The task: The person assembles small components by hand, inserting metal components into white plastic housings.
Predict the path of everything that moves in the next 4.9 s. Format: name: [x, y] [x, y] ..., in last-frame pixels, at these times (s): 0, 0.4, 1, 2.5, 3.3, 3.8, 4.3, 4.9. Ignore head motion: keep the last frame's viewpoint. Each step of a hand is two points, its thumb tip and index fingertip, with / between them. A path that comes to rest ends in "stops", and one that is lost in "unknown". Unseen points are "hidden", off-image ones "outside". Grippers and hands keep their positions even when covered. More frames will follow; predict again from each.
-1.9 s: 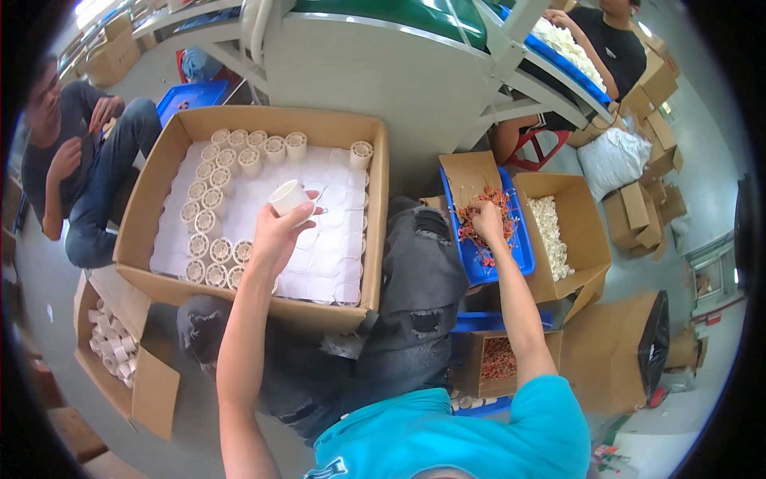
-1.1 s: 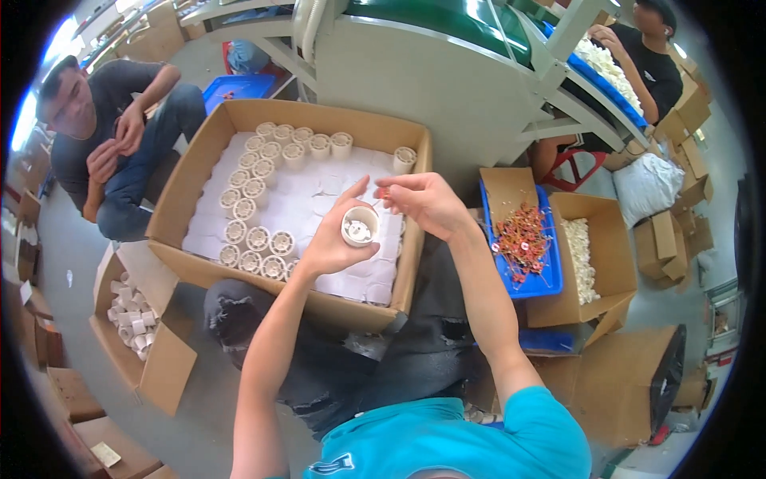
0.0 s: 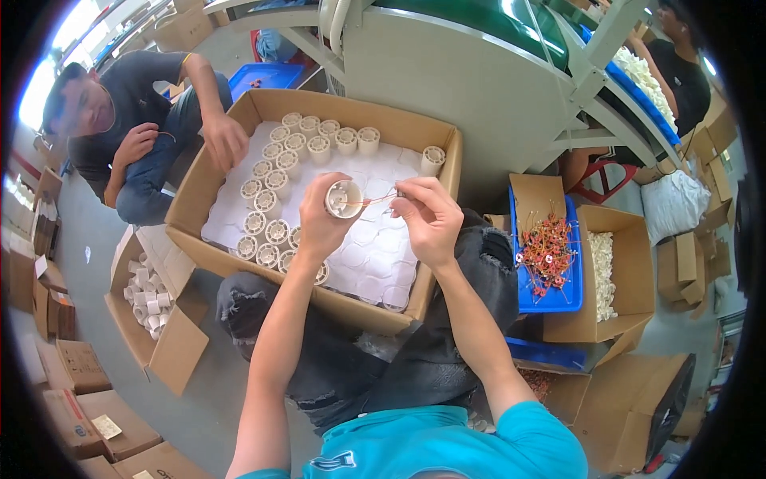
white plastic housing: [343, 199] [354, 205] [365, 215] [402, 14] outside outside outside hidden
white plastic housing: [432, 159] [432, 159] [432, 159] [432, 159] [432, 159] [418, 160] [375, 188] [381, 202]
left hand: [364, 203]/[346, 181] [368, 209]/[355, 186] [371, 219]/[369, 198] [425, 34]/outside [414, 135]/[423, 117] [418, 172]/[417, 145] [380, 197]/[370, 180] [404, 223]/[403, 194]
right hand: [395, 202]/[395, 186] [379, 210]/[380, 195] [364, 220]/[359, 209] [394, 194]/[394, 181] [421, 179]/[418, 166] [516, 200]/[519, 191] [526, 235]/[527, 230] [539, 195]/[540, 182]

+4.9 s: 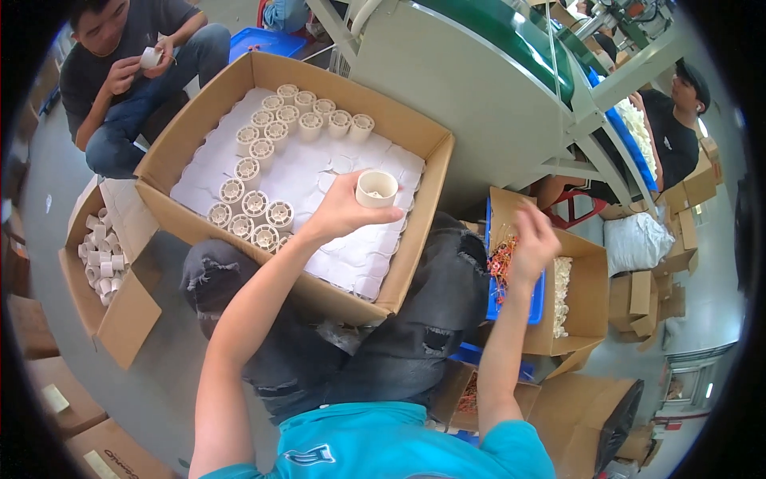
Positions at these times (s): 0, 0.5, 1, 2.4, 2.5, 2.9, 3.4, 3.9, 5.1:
white plastic housing: [376, 190] [352, 199] [334, 176] [356, 196] [355, 199] [357, 200] [355, 192] hidden outside
left hand: [398, 215]/[397, 187] [364, 229]/[358, 202] [358, 184]/[340, 154] [362, 201]/[366, 177] [362, 203]/[367, 180] [367, 207]/[369, 182] [367, 207]/[369, 174] [474, 4]/outside [361, 142]/[365, 120]
right hand: [523, 211]/[525, 200] [388, 186]/[384, 175] [400, 191]/[410, 180] [360, 201]/[359, 189] [357, 204]/[356, 192] [360, 203]/[355, 191] [365, 198]/[364, 182] [382, 192]/[386, 175] [397, 183]/[400, 170]

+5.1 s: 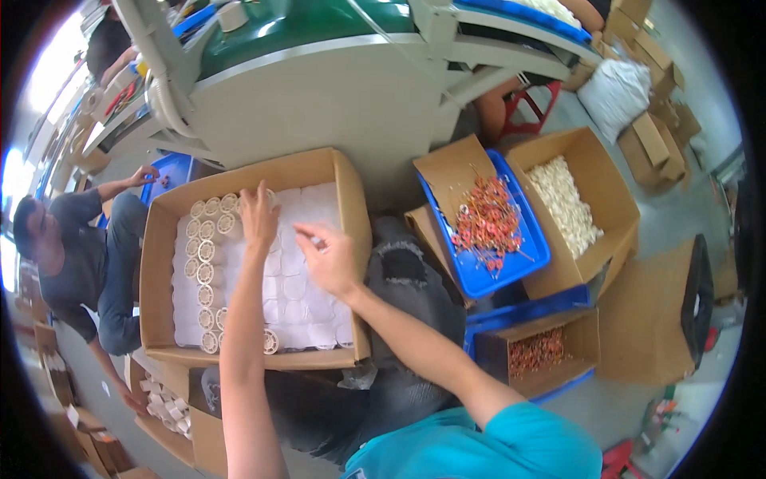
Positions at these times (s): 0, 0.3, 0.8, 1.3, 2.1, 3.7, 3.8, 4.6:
white plastic housing: [268, 200] [266, 233] [262, 263] [272, 277] [190, 287] [250, 262] [250, 262] [264, 258]
metal component with orange wire: hidden hidden hidden [508, 158] [251, 218] [250, 245] [249, 247] hidden
left hand: [275, 205]/[264, 187] [244, 224]/[265, 221] [251, 255]/[270, 246] [301, 272]/[297, 257] [223, 311]/[227, 280] [274, 273]/[258, 240] [274, 274]/[258, 240] [288, 264]/[270, 244]
right hand: [300, 241]/[297, 227] [462, 199]/[460, 189] [470, 204]/[474, 200] [520, 167]/[521, 152] [257, 213]/[250, 204] [274, 245]/[252, 232] [274, 246]/[252, 233] [273, 265]/[263, 257]

